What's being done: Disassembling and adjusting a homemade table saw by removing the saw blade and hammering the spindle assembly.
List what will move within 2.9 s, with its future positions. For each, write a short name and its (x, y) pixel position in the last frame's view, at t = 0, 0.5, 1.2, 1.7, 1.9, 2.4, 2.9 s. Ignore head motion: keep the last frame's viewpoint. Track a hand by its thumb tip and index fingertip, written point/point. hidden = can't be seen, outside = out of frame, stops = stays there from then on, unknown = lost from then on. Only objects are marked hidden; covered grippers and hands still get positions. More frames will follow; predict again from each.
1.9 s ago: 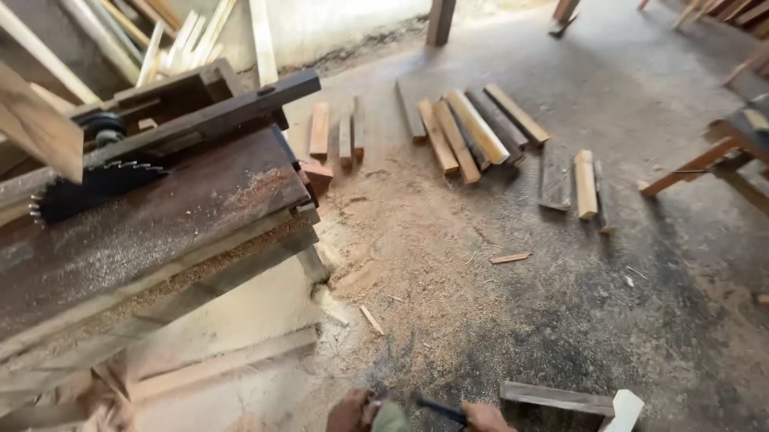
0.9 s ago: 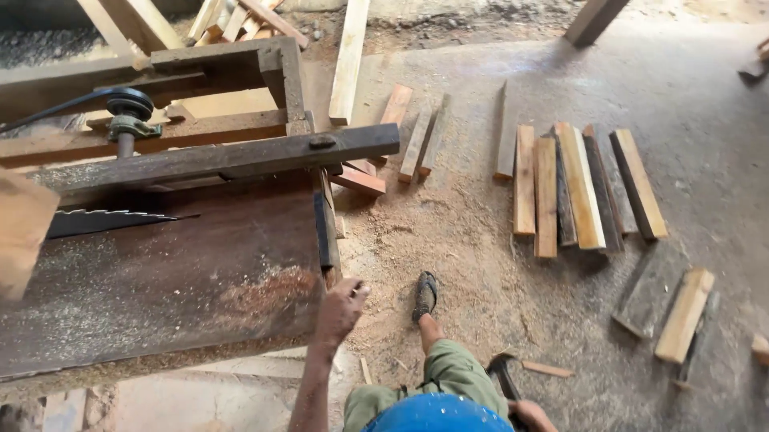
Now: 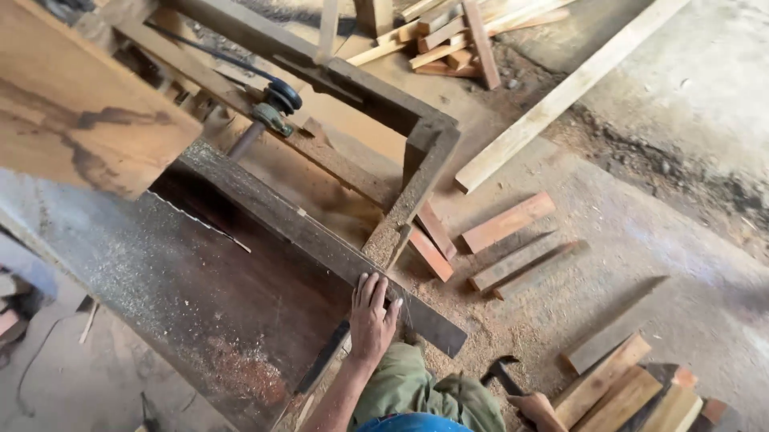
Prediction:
claw hammer with dark handle: (507, 382) (461, 340) (448, 342) (453, 334) (495, 333) (511, 301) (451, 297)
long dark wooden fence bar: (258, 204) (258, 204) (258, 204) (258, 204) (258, 204) (291, 255) (282, 248)
left hand: (397, 301)/(382, 279) (414, 334)/(389, 310) (418, 341)/(381, 317) (417, 332)/(376, 311) (390, 333)/(355, 321) (396, 353)/(433, 326) (405, 324)/(440, 298)
right hand: (506, 396)/(515, 408) (481, 366)/(494, 369) (468, 361)/(464, 351) (481, 362)/(481, 354) (526, 367)/(523, 355) (543, 337)/(529, 288) (488, 296)/(454, 284)

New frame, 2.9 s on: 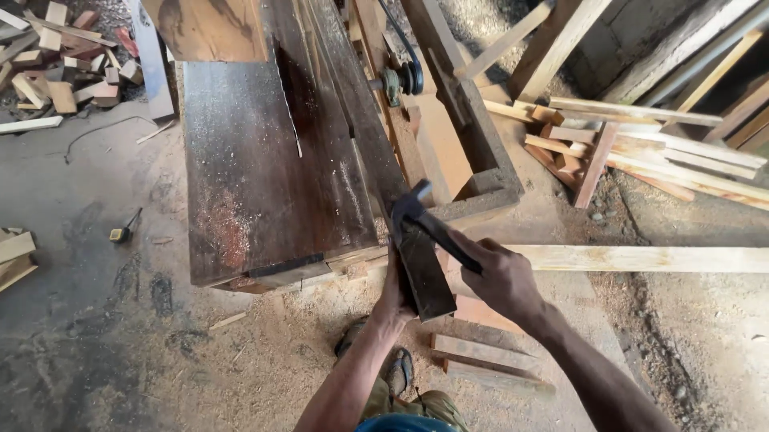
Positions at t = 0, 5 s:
claw hammer with dark handle: (442, 234) (332, 237)
long dark wooden fence bar: (358, 110) (496, 110)
right hand: (467, 257)/(453, 225) (287, 82)/(295, 93)

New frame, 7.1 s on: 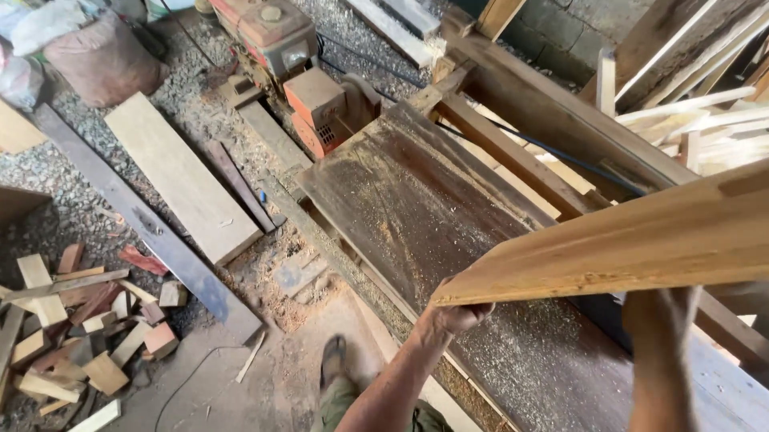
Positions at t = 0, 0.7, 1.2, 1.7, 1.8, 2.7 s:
wide light-brown wooden board: (625, 246) (544, 193) outside outside outside outside
left hand: (472, 276)/(481, 280) (499, 192)/(528, 201) outside outside outside outside
right hand: (625, 264)/(647, 229) (512, 216)/(554, 203) (510, 56)/(509, 64) outside outside outside

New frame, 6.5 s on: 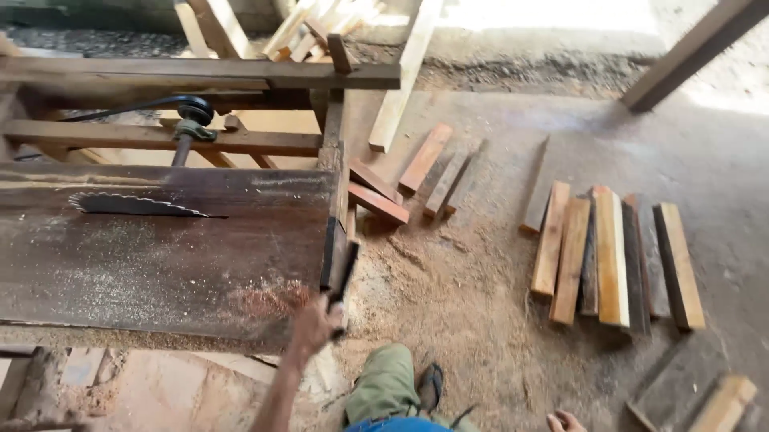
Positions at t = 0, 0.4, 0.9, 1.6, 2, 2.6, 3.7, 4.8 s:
claw hammer with dark handle: (342, 282) (461, 259) (441, 226) (306, 120) (318, 127) stops
dark wooden saw tabletop with slot: (138, 252) (138, 252) (138, 252) (138, 252) (138, 252) (229, 281) (124, 224) outside
left hand: (339, 300)/(335, 300) (453, 301)/(445, 302) (391, 297)/(393, 299) (409, 308)/(413, 309) (401, 379)/(407, 373) (356, 362)/(362, 364) outside outside
right hand: (544, 395)/(556, 394) (449, 290)/(443, 263) (463, 258)/(469, 253) (340, 146)/(327, 139) (380, 170)/(376, 164) (382, 244)/(379, 258) (326, 189)/(321, 196) unknown

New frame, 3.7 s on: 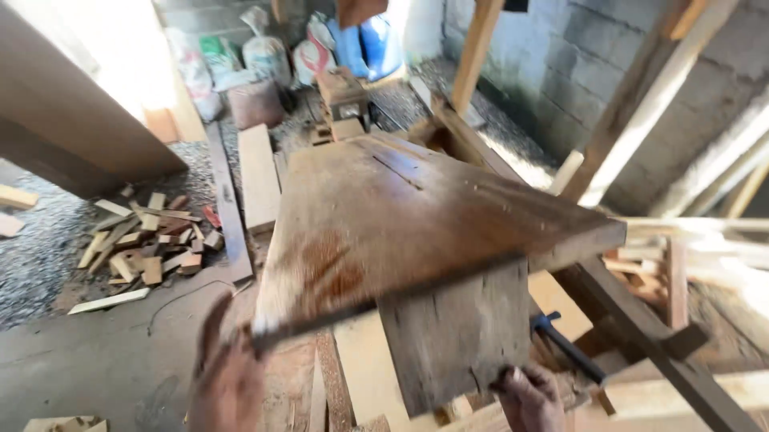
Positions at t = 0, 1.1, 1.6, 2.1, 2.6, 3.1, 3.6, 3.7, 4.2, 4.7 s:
dark wooden saw tabletop with slot: (402, 216) (357, 3) outside outside outside outside (309, 20) (309, 20) (309, 20) hidden
left hand: (225, 362)/(206, 324) outside outside outside outside outside (323, 113)/(302, 90) (345, 226)/(337, 213) (372, 424)/(365, 412) outside
right hand: (513, 365)/(502, 360) outside outside unknown

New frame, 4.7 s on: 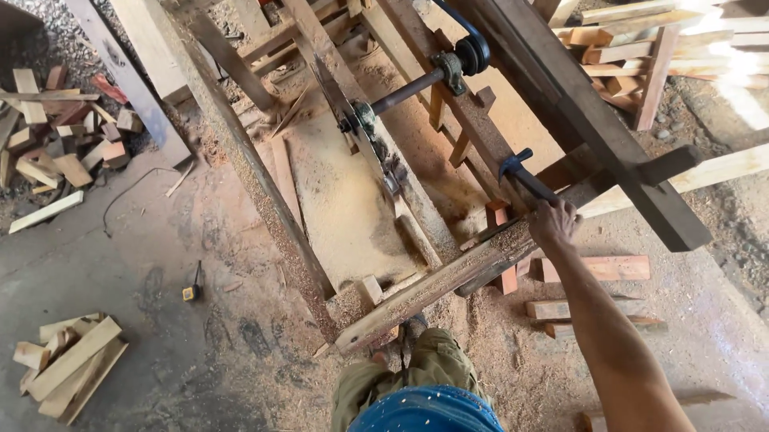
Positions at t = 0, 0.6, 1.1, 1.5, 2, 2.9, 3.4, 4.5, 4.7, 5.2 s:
left hand: (318, 385)/(316, 382) (314, 365)/(312, 363) (342, 299)/(338, 300) (345, 294)/(338, 297) (347, 300)/(339, 302) (344, 308)/(338, 310) (345, 307)/(341, 311) (345, 305)/(342, 310) stops
right hand: (525, 214)/(540, 200) (397, 179)/(389, 175) (395, 204)/(390, 199) (433, 201)/(448, 202) (395, 202)/(409, 184) (397, 160)/(380, 156) (404, 162)/(397, 158) (405, 181)/(388, 164) (392, 184)/(380, 168) (386, 177)/(384, 151)

